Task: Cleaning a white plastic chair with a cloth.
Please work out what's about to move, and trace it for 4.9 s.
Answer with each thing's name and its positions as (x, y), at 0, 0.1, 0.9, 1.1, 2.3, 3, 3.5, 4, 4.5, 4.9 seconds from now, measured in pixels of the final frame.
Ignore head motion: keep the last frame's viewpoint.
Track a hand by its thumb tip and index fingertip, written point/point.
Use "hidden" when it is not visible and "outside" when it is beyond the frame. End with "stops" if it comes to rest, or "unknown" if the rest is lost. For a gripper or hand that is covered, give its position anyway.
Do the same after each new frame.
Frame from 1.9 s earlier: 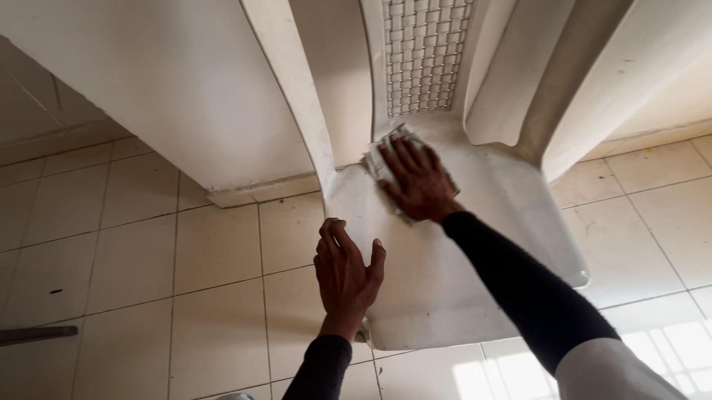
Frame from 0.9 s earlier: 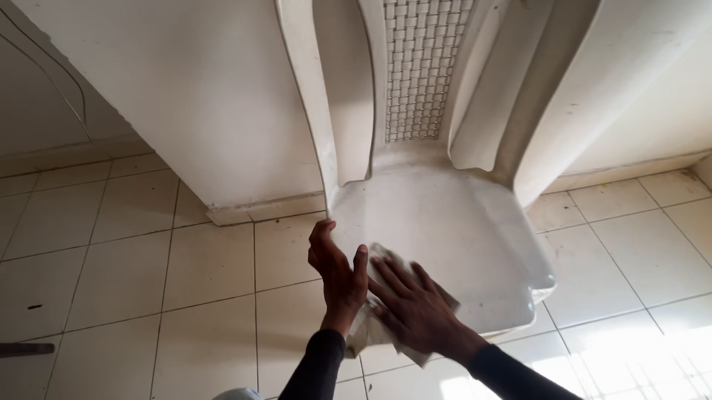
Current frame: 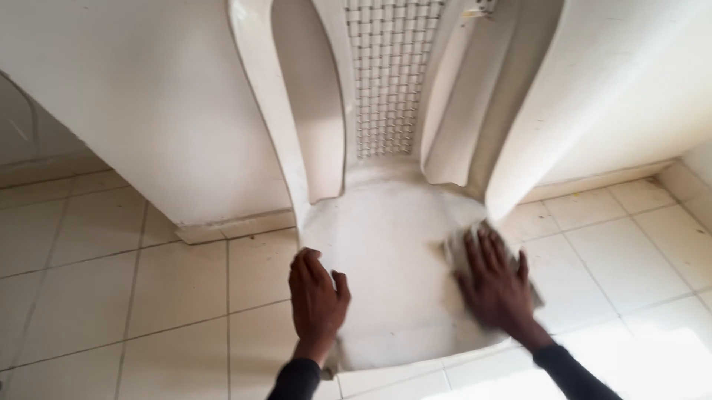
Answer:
off-white cleaning cloth: (487, 272) (472, 312) (347, 235) (392, 202) (358, 264) (471, 239) (411, 326) (362, 210) (484, 260) (399, 325)
left hand: (334, 271)/(320, 255) (331, 270)/(316, 255) (346, 268)/(326, 246) (342, 268)/(325, 252) (379, 282)/(352, 246) (364, 293)/(348, 262) (359, 277)/(335, 249) (365, 267)/(338, 240) (341, 259)/(325, 242) (340, 259)/(319, 238)
right hand: (459, 273)/(469, 234) (451, 318)/(456, 274) (328, 246)/(324, 212) (372, 204)/(373, 176) (339, 285)/(333, 242) (445, 239)/(455, 205) (389, 334)/(395, 287) (341, 217)/(344, 183) (457, 272)/(463, 231) (374, 343)/(366, 301)

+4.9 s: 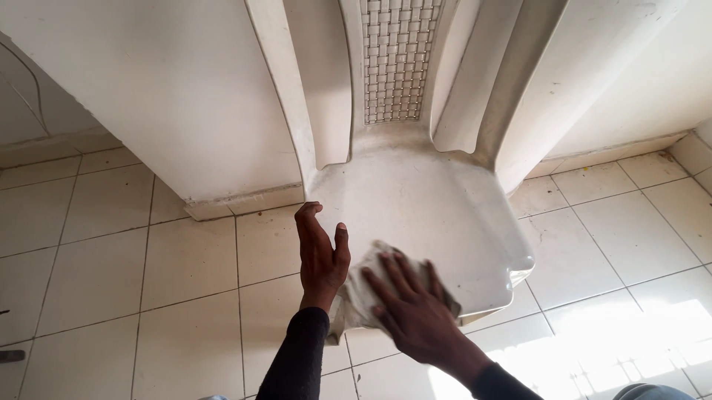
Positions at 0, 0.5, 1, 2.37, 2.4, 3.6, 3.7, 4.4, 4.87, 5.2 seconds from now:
off-white cleaning cloth: (398, 292) (344, 201) (441, 172) (410, 169) (421, 171) (375, 183) (401, 177) (417, 262) (362, 209) (387, 172)
left hand: (340, 227)/(321, 206) (364, 230)/(332, 201) (363, 236)/(333, 207) (368, 232)/(330, 202) (367, 232)/(330, 203) (367, 221)/(341, 202) (364, 222)/(347, 205) (354, 226)/(338, 219) (354, 222)/(337, 209) (343, 224)/(335, 210)
right hand: (373, 308)/(366, 269) (325, 211)/(319, 181) (415, 176)/(422, 145) (388, 180)/(392, 144) (397, 178)/(402, 143) (357, 191)/(359, 157) (372, 187)/(376, 153) (395, 280)/(394, 236) (338, 227)/(332, 187) (363, 183)/(364, 150)

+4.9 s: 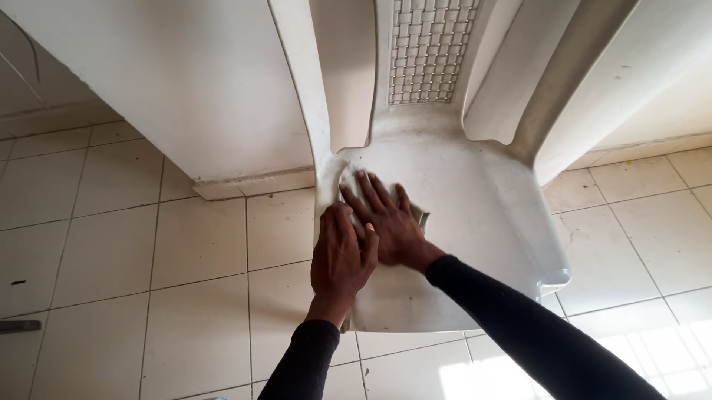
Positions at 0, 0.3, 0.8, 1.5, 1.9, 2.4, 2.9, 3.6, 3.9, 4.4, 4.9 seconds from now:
off-white cleaning cloth: (378, 209) (408, 168) (504, 229) (407, 203) (442, 161) (473, 280) (402, 195) (501, 227) (449, 283) (401, 168) (406, 176)
left hand: (369, 226)/(350, 210) (357, 227)/(349, 211) (351, 229)/(343, 215) (365, 222)/(351, 208) (372, 223)/(354, 213) (383, 224)/(364, 212) (382, 233)/(356, 204) (361, 227)/(353, 203) stops
right hand: (351, 228)/(347, 184) (381, 179)/(384, 142) (472, 236)/(485, 194) (379, 211)/(387, 174) (418, 174)/(419, 135) (446, 293)/(452, 242) (383, 211)/(385, 173) (470, 237)/(481, 196) (421, 294)/(426, 246) (376, 178)/(386, 139) (382, 192)/(393, 146)

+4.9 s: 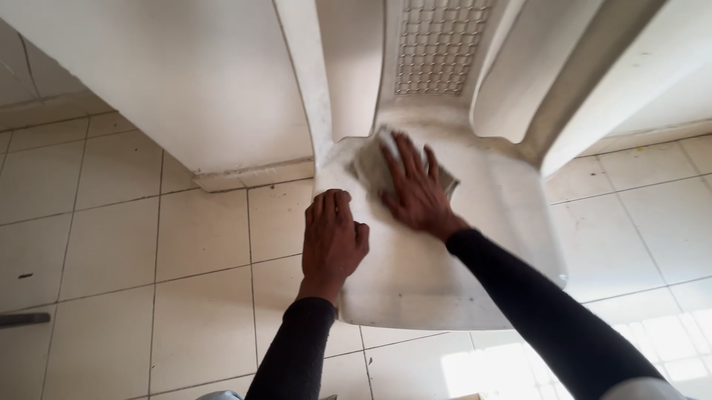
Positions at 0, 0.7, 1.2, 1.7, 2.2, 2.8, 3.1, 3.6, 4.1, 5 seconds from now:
off-white cleaning cloth: (403, 173) (448, 230) (422, 153) (447, 278) (446, 200) (418, 203) (485, 299) (463, 166) (365, 198) (480, 180)
left hand: (357, 223)/(348, 201) (355, 228)/(346, 206) (359, 225)/(347, 198) (356, 229)/(344, 205) (360, 229)/(346, 204) (362, 230)/(340, 202) (358, 230)/(336, 203) (366, 233)/(344, 205) (365, 241)/(339, 194) (364, 228)/(340, 199)
right hand: (378, 190)/(389, 142) (412, 262)/(420, 204) (385, 189)/(397, 134) (416, 313)/(411, 257) (421, 217)/(417, 181) (393, 219)/(394, 180) (465, 319)/(453, 275) (437, 177)/(440, 142) (344, 219)/(338, 183) (456, 186)/(469, 150)

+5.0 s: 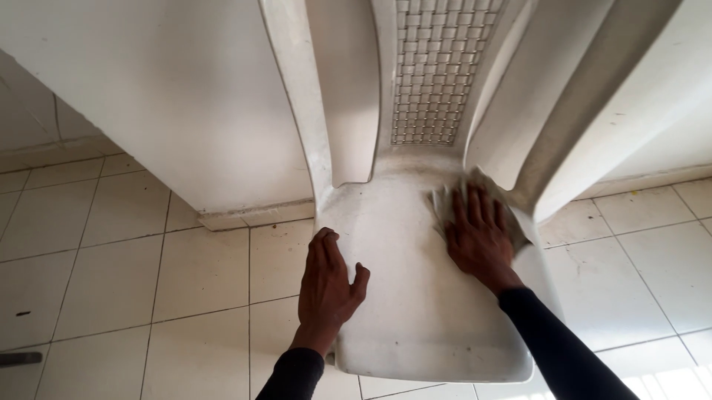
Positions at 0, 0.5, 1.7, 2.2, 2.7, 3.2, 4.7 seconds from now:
off-white cleaning cloth: (476, 218) (354, 236) (381, 218) (450, 216) (431, 313) (421, 257) (432, 310)
left hand: (358, 265)/(335, 236) (353, 262)/(338, 232) (352, 258)/(335, 238) (356, 258)/(338, 237) (350, 259)/(337, 239) (356, 256)/(345, 225) (376, 270)/(368, 225)
right hand: (453, 223)/(464, 188) (334, 265)/(329, 220) (359, 227)/(364, 191) (420, 223)/(419, 188) (417, 343)/(395, 299) (400, 276)/(394, 238) (406, 337)/(399, 295)

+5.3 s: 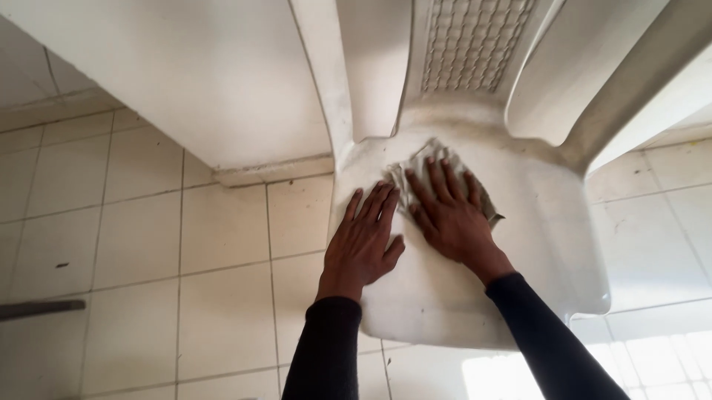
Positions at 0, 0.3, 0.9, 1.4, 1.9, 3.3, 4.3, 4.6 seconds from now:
off-white cleaning cloth: (441, 191) (499, 220) (467, 176) (452, 285) (412, 200) (434, 277) (508, 201) (452, 276)
left hand: (399, 239)/(392, 190) (391, 233)/(390, 192) (389, 231)/(389, 187) (393, 241)/(383, 187) (395, 240)/(378, 193) (382, 226)/(380, 206) (376, 220)/(371, 198) (379, 237)/(375, 207)
right hand: (413, 209)/(416, 170) (464, 239)/(467, 193) (440, 158)/(447, 119) (436, 334)/(411, 278) (397, 241)/(404, 201) (417, 318)/(400, 277) (466, 195)/(475, 186) (429, 302)/(425, 258)

